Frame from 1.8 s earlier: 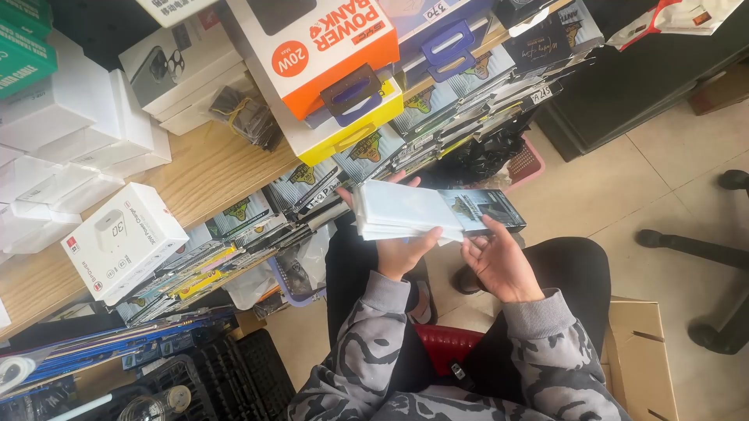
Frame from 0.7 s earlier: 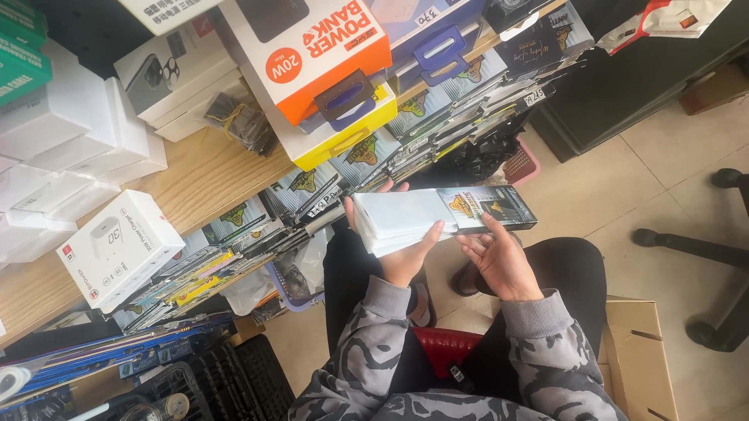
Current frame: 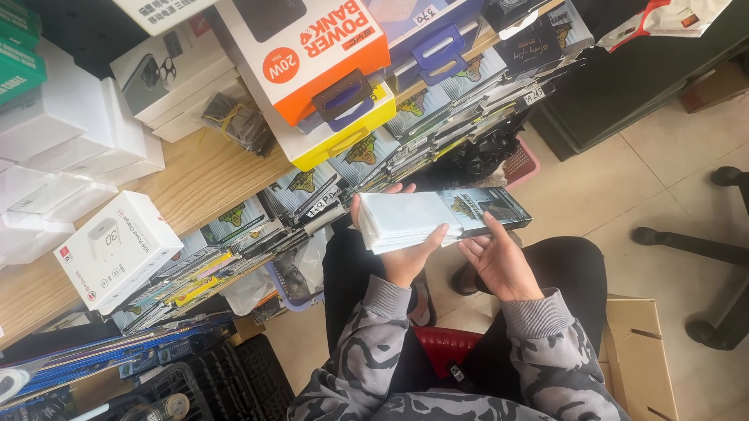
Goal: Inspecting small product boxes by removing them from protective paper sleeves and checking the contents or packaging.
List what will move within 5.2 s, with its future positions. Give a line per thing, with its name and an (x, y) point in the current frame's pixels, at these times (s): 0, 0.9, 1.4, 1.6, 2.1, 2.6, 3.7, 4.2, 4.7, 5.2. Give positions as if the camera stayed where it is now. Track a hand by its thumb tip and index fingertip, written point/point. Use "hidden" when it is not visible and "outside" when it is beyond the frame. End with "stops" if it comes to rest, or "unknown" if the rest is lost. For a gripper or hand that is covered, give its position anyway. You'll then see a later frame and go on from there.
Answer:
first grey screen protector box: (483, 210) (483, 213) (478, 215) (479, 215) (478, 213) (472, 212) (481, 267) (478, 267) (476, 270) (477, 274)
first stack of white sleeved screen protectors: (407, 220) (404, 223) (402, 222) (409, 220) (420, 216) (424, 215) (476, 207) hidden hidden hidden
left hand: (453, 222)/(358, 193) (452, 226)/(354, 200) (445, 223)/(351, 197) (449, 224)/(364, 191) (462, 233)/(388, 188) (471, 240)/(401, 183) (466, 233)/(496, 222) (463, 228)/(489, 224) (452, 232)/(469, 226) (462, 227)/(493, 226)
right hand: (487, 210)/(469, 220) (490, 219)/(479, 222) (479, 216)/(466, 227) (484, 214)/(469, 227) (485, 216)/(467, 230) (477, 212)/(467, 244) (480, 242)/(486, 203) (478, 243)/(481, 213) (482, 239)/(478, 224) (503, 222)/(492, 214)

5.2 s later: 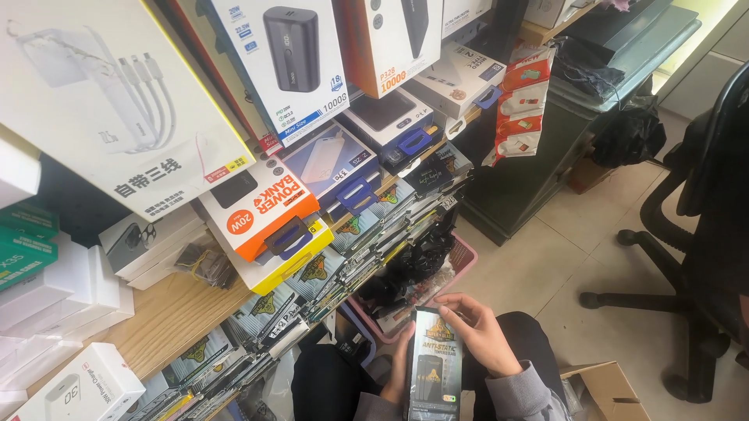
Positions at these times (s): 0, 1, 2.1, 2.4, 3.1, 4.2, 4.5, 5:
first grey screen protector box: (435, 365) (440, 321) (422, 317) (414, 321) (426, 314) outside outside outside
left hand: (413, 321)/(441, 315) (402, 323)/(413, 315) (383, 314)/(398, 305) (379, 312)/(393, 309) (398, 309)/(404, 308) outside outside outside
right hand: (443, 310)/(435, 305) (471, 289)/(468, 285) (447, 309)/(450, 287) (434, 320)/(434, 303) (465, 293)/(456, 272) (375, 407)/(363, 399) (376, 398)/(366, 393) (375, 396)/(365, 393)

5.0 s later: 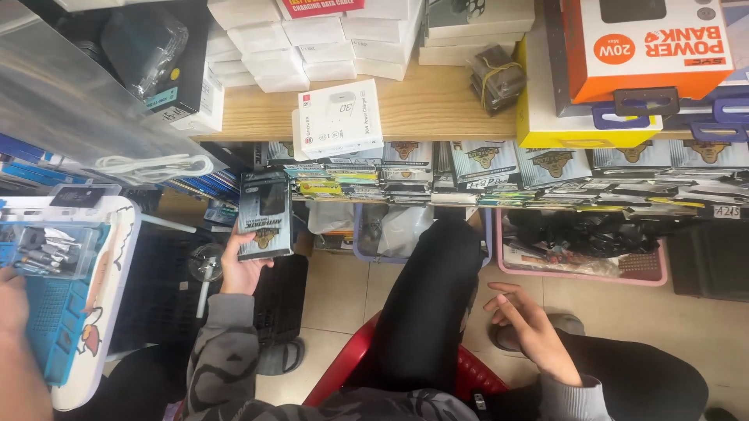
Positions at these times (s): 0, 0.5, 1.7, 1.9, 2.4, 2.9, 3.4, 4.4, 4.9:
first grey screen protector box: (266, 214) (267, 192) hidden hidden hidden hidden hidden hidden hidden
second grey screen protector box: hidden hidden hidden hidden hidden hidden hidden outside (672, 256)
left hand: (251, 236)/(256, 214) (249, 231)/(251, 207) (364, 259)/(367, 243) (460, 301)/(456, 259) (484, 294)/(477, 254) (482, 293)/(475, 253) (484, 292)/(476, 253) (606, 277)/(615, 281) (604, 272)/(601, 272)
right hand: (501, 298)/(488, 288) (503, 298)/(489, 289) outside outside (575, 418)/outside (577, 409)/(559, 419) outside outside (635, 276)/(642, 262)

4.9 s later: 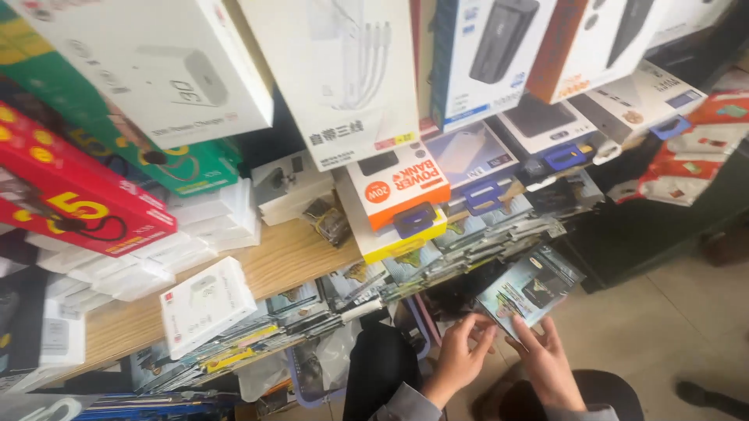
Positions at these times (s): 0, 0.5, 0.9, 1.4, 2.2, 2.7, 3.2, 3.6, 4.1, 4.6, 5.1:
second grey screen protector box: (529, 290) (521, 291) (524, 292) (525, 291) (523, 288) (523, 288) (525, 287) (525, 289) (531, 292) (486, 334) (477, 319)
left hand: (493, 327)/(494, 326) (490, 326)/(493, 326) (489, 325)/(492, 327) (494, 329)/(494, 330) (496, 334)/(495, 332) (496, 332)/(494, 330) (494, 330)/(495, 327) (493, 329)/(495, 327) (473, 316)/(481, 318) (467, 308)/(468, 304) (450, 303)/(456, 301)
right hand: (516, 319)/(517, 303) (511, 320)/(513, 305) (511, 322)/(514, 308) (511, 320)/(513, 313) (512, 321)/(518, 316) (511, 320)/(516, 314) (510, 322)/(518, 315) (509, 322)/(518, 312) (542, 317)/(538, 316) (516, 328)/(504, 341) (516, 334)/(509, 303)

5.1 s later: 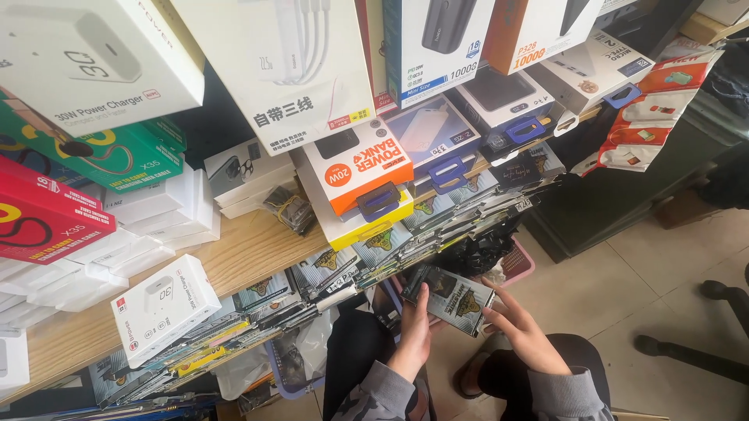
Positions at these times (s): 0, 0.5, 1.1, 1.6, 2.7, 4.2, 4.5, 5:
second grey screen protector box: (449, 297) (450, 296) (447, 295) (460, 301) (470, 310) (439, 294) (435, 293) (504, 353)
second stack of white sleeved screen protectors: hidden hidden hidden hidden hidden (481, 305) (505, 298) (661, 354)
left hand: (423, 284)/(430, 282) (423, 284)/(428, 281) (421, 285)/(418, 284) (470, 314)/(455, 287) (483, 329)/(472, 304) (429, 308)/(415, 298) (421, 307)/(407, 291) (481, 319)/(457, 284)
right hand: (487, 308)/(479, 279) (499, 310)/(486, 277) (497, 312)/(497, 294) (487, 307)/(478, 308) (488, 303)/(472, 300) (489, 294)/(469, 289) (528, 290)/(521, 285) (723, 360)/(717, 363)

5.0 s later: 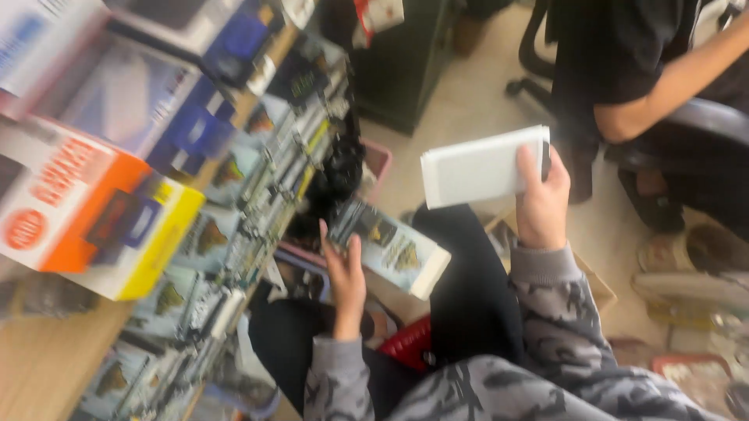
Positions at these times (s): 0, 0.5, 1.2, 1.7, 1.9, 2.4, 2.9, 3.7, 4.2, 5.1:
second grey screen protector box: (392, 248) (404, 265) (435, 245) (533, 282) (534, 304) hidden hidden hidden hidden hidden
second stack of white sleeved screen protectors: (485, 168) (422, 202) (377, 225) (366, 217) (365, 215) (353, 216) (335, 218) (346, 246) (344, 245) (346, 236)
left hand: (357, 236)/(322, 220) (340, 237)/(370, 226) (375, 256)/(369, 229) (371, 245)/(369, 224) (370, 242)/(366, 222) (364, 243)/(356, 230) (347, 252)/(325, 225) (339, 236)/(345, 225) (329, 239)/(338, 229) (322, 239)/(291, 222)
right hand: (518, 144)/(517, 148) (445, 173)/(448, 167) (439, 248)/(435, 211) (542, 278)/(551, 281) (540, 313)/(541, 312) (505, 204)/(504, 205) (327, 202)/(336, 179) (337, 225)/(323, 194) (336, 214)/(334, 200) (356, 181)/(347, 169)

